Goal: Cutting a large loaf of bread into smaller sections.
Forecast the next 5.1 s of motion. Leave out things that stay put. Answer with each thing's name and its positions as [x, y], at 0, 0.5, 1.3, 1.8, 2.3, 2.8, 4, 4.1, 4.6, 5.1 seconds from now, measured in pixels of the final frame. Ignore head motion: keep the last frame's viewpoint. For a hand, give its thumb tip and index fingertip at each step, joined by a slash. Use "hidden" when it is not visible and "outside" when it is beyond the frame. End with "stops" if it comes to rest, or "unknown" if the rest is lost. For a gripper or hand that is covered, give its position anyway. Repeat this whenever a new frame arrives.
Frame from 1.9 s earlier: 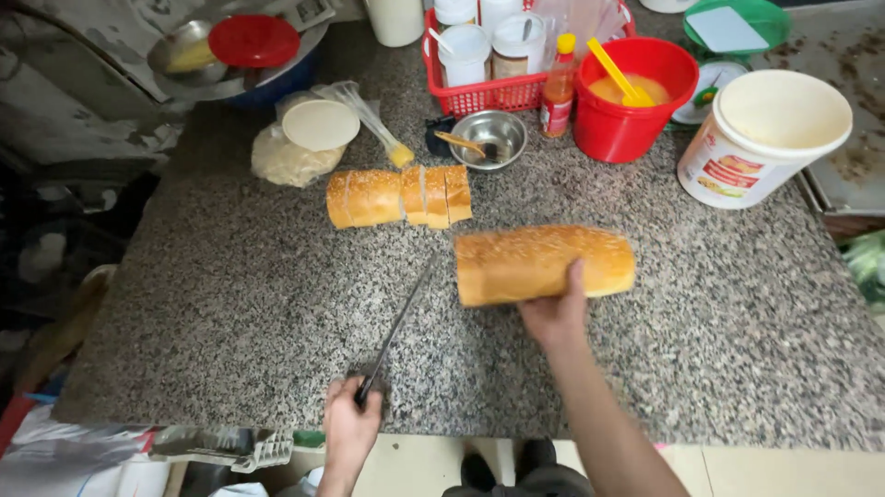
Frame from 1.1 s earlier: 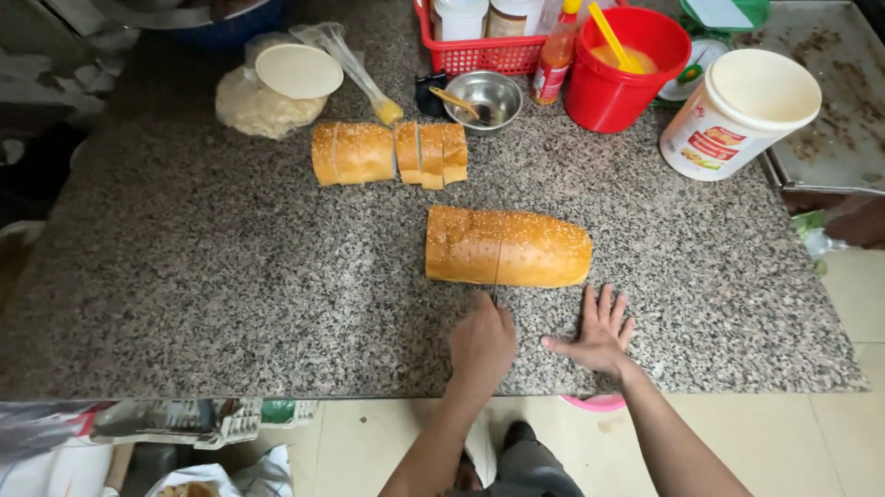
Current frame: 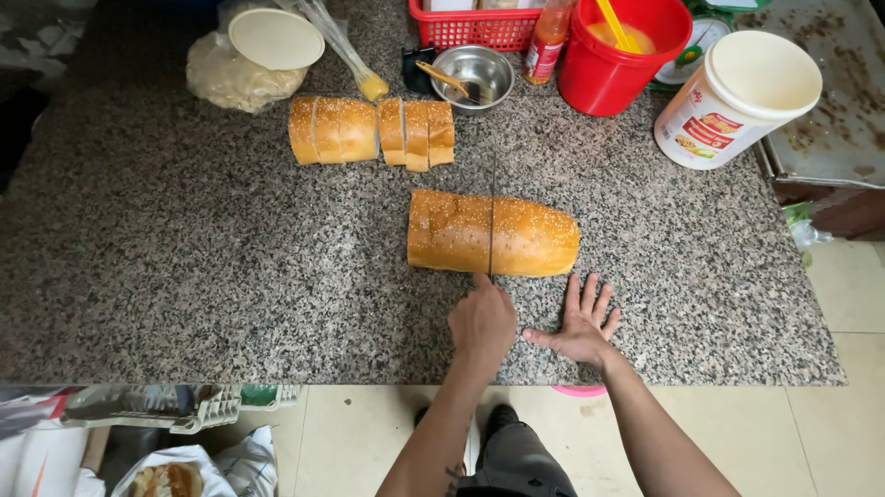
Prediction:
long knife with black handle: [491, 232] [492, 234] [492, 235] [490, 237] [489, 233] [488, 240] [486, 252] stops
left hand: [500, 292]/[485, 286] [503, 295]/[485, 286] [500, 295]/[481, 287] [496, 295]/[477, 286] [495, 291]/[478, 282] [501, 301]/[477, 289] [495, 315]/[475, 304] [494, 324]/[473, 311] [495, 323]/[476, 310] [496, 304]/[476, 298]
right hand: [516, 336]/[574, 273] [518, 337]/[575, 274] [488, 281]/[495, 199] stops

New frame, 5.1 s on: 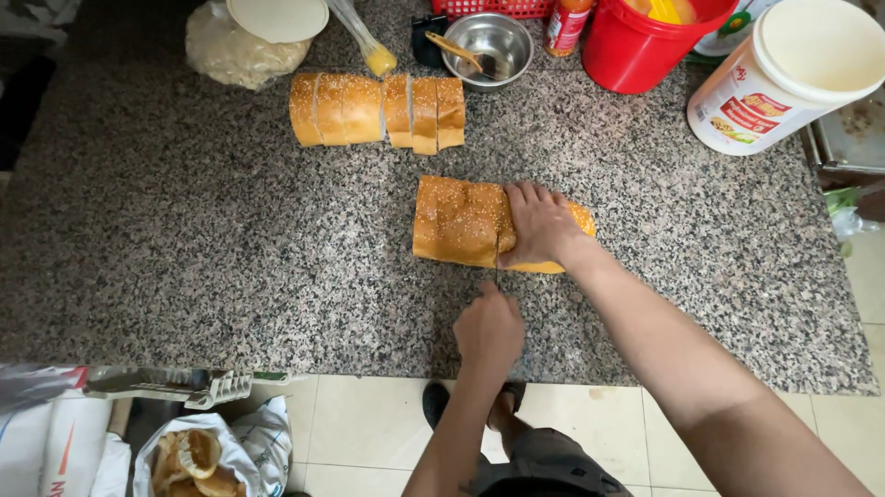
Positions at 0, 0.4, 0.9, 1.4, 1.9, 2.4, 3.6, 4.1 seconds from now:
long knife with black handle: [498, 246] [496, 251] [492, 264] [491, 276] [489, 278] [488, 264] [488, 277] [487, 287]
left hand: [506, 296]/[485, 287] [502, 298]/[484, 287] [502, 307]/[479, 295] [499, 329]/[476, 316] [496, 323]/[473, 311] [496, 295]/[476, 286] [500, 319]/[487, 323] [496, 329]/[475, 316]

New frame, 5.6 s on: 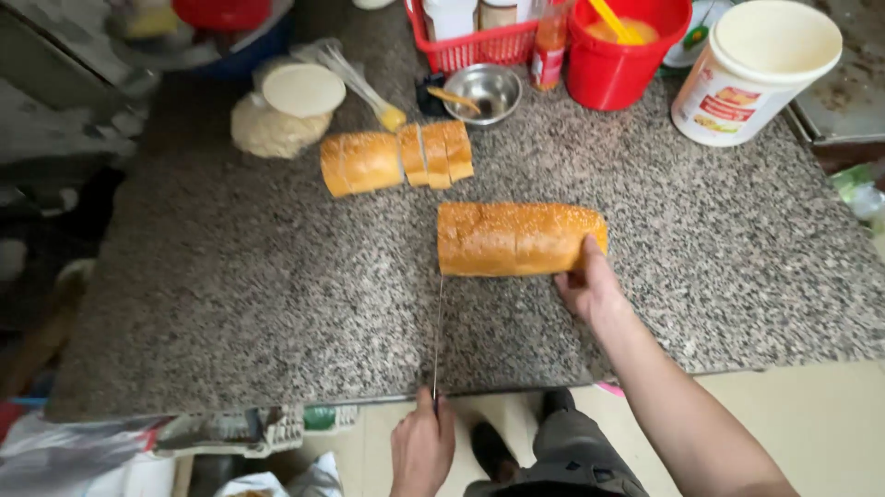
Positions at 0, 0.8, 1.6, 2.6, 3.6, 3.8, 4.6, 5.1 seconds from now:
long knife with black handle: [438, 338] [443, 299] [430, 314] [464, 240] [488, 225] [489, 223] [466, 248] [466, 240]
sesame bread loaf: [520, 239] [463, 230] [474, 233] [481, 238] [475, 236] stops
left hand: [445, 402]/[435, 403] [458, 343]/[448, 346] [441, 349]/[436, 354] [471, 288]/[460, 286] [500, 286]/[488, 283] [499, 285]/[486, 281] [471, 300]/[459, 297] [476, 306]/[466, 304]
right hand: [588, 234]/[578, 237] [618, 160]/[614, 173] [504, 219]/[512, 208] [521, 217]/[519, 215] [525, 209]/[514, 224] [518, 204]/[515, 221] [467, 282]/[475, 197] [473, 276]/[475, 201]

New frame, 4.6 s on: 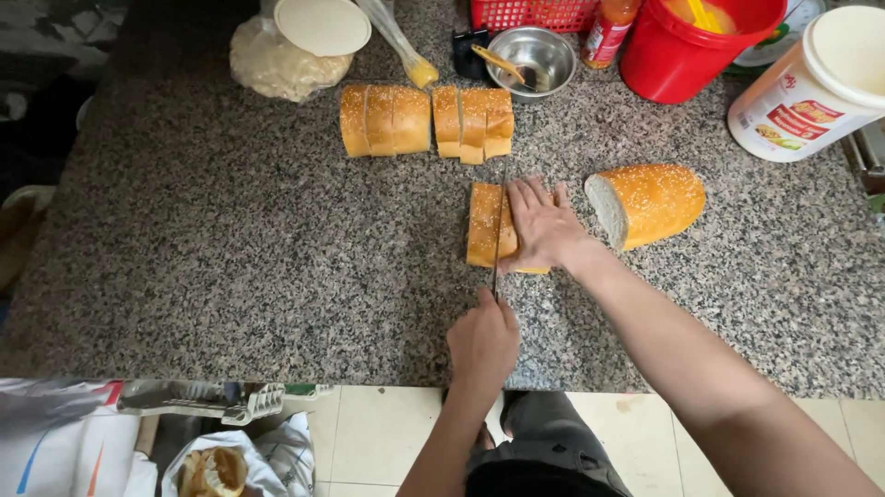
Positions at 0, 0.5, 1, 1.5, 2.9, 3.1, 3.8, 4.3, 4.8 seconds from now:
long knife with black handle: [498, 242] [499, 233] [496, 240] [494, 242] [494, 246] [491, 257] [491, 263] [491, 263] [489, 256]
left hand: [498, 299]/[481, 292] [502, 307]/[488, 301] [499, 308]/[481, 297] [494, 305]/[479, 298] [499, 310]/[484, 302] [500, 320]/[489, 325] [496, 328]/[476, 315] [496, 317]/[477, 306] [500, 303]/[476, 290]

